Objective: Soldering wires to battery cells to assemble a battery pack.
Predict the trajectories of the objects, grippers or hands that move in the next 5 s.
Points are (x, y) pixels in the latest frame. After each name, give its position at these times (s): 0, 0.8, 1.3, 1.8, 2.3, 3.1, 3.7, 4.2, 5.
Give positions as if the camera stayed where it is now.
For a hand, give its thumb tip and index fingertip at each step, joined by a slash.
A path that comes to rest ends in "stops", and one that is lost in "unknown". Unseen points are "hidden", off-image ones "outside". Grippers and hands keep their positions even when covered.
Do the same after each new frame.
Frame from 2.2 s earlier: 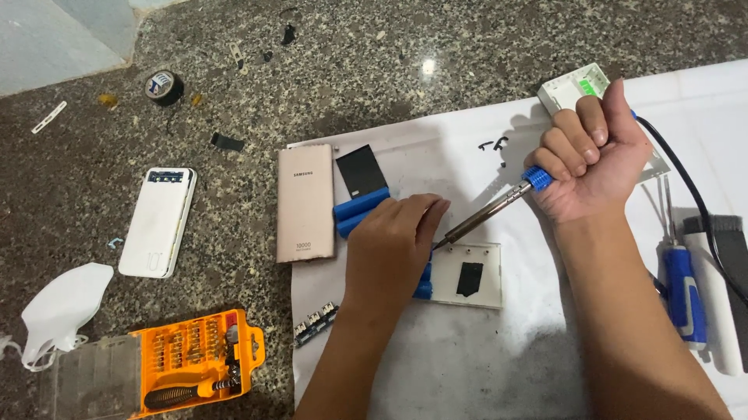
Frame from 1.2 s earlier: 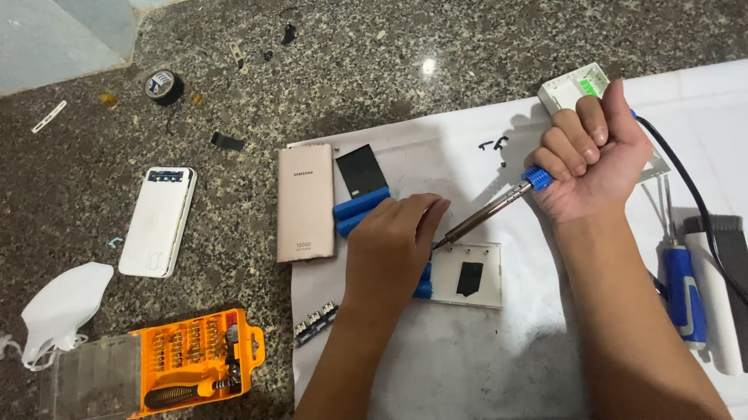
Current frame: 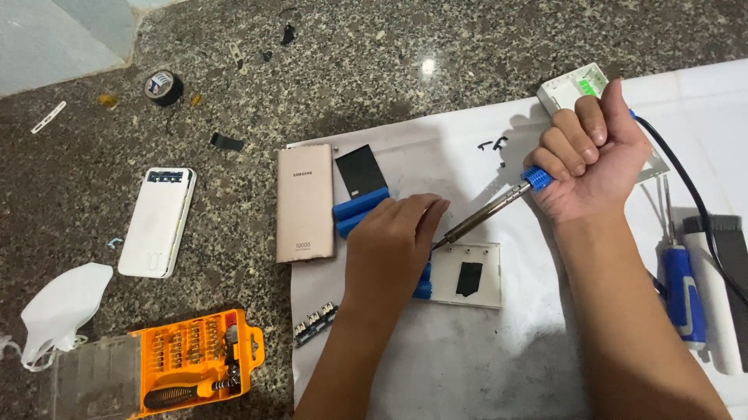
soldering iron with blue handle: (535, 178) (536, 178) (535, 178) (536, 178) (535, 178) (536, 178) (532, 184) (534, 183) (523, 190)
right hand: (614, 84)/(601, 142) (613, 84)/(601, 143) (613, 83)/(601, 142) (612, 84)/(600, 143) (613, 84)/(600, 143) (611, 87)/(600, 143) (601, 85)/(595, 143) (605, 85)/(597, 142) (584, 86)/(581, 146)

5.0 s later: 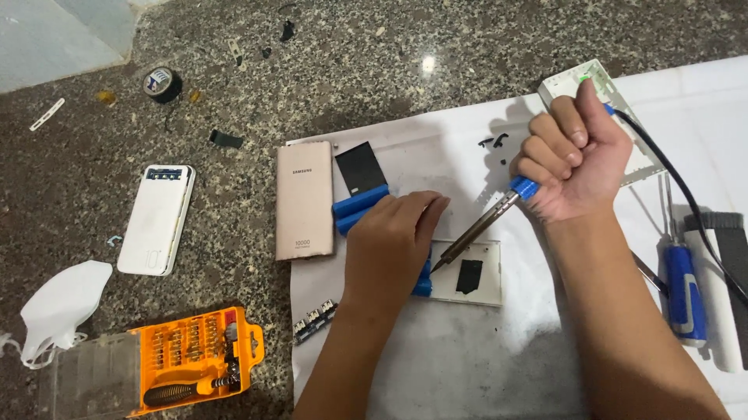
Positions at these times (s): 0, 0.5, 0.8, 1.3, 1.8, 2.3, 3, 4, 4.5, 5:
small blue solder wire spool: hidden hidden hidden hidden hidden hidden hidden (414, 240) (370, 223) hidden
left hand: (445, 205)/(434, 200) (445, 204)/(435, 201) (445, 204)/(435, 201) (449, 201)/(437, 201) (450, 200)/(432, 207) (451, 201)/(434, 205) (452, 206)/(438, 208) (397, 195)/(427, 195) (349, 192)/(369, 182) (379, 189)/(366, 165)

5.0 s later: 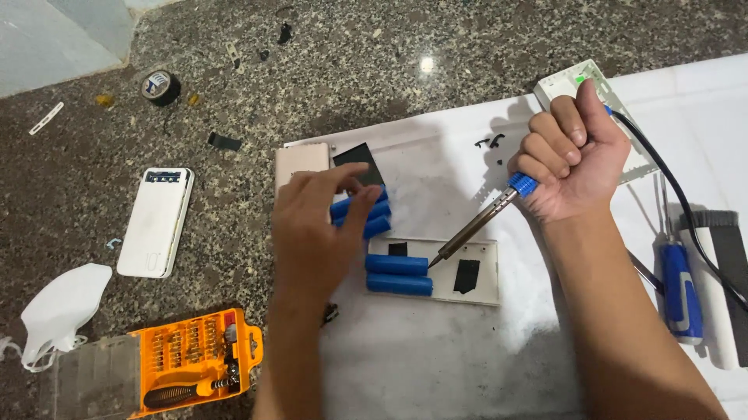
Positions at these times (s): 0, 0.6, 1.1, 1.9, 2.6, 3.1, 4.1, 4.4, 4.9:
left hand: (376, 191)/(363, 167) (374, 230)/(356, 192) (440, 204)/(426, 212) (446, 211)/(430, 218) (440, 214)/(412, 233) (448, 221)/(413, 242) (464, 236)/(438, 235) (462, 233)/(439, 238) (456, 225)/(438, 236)

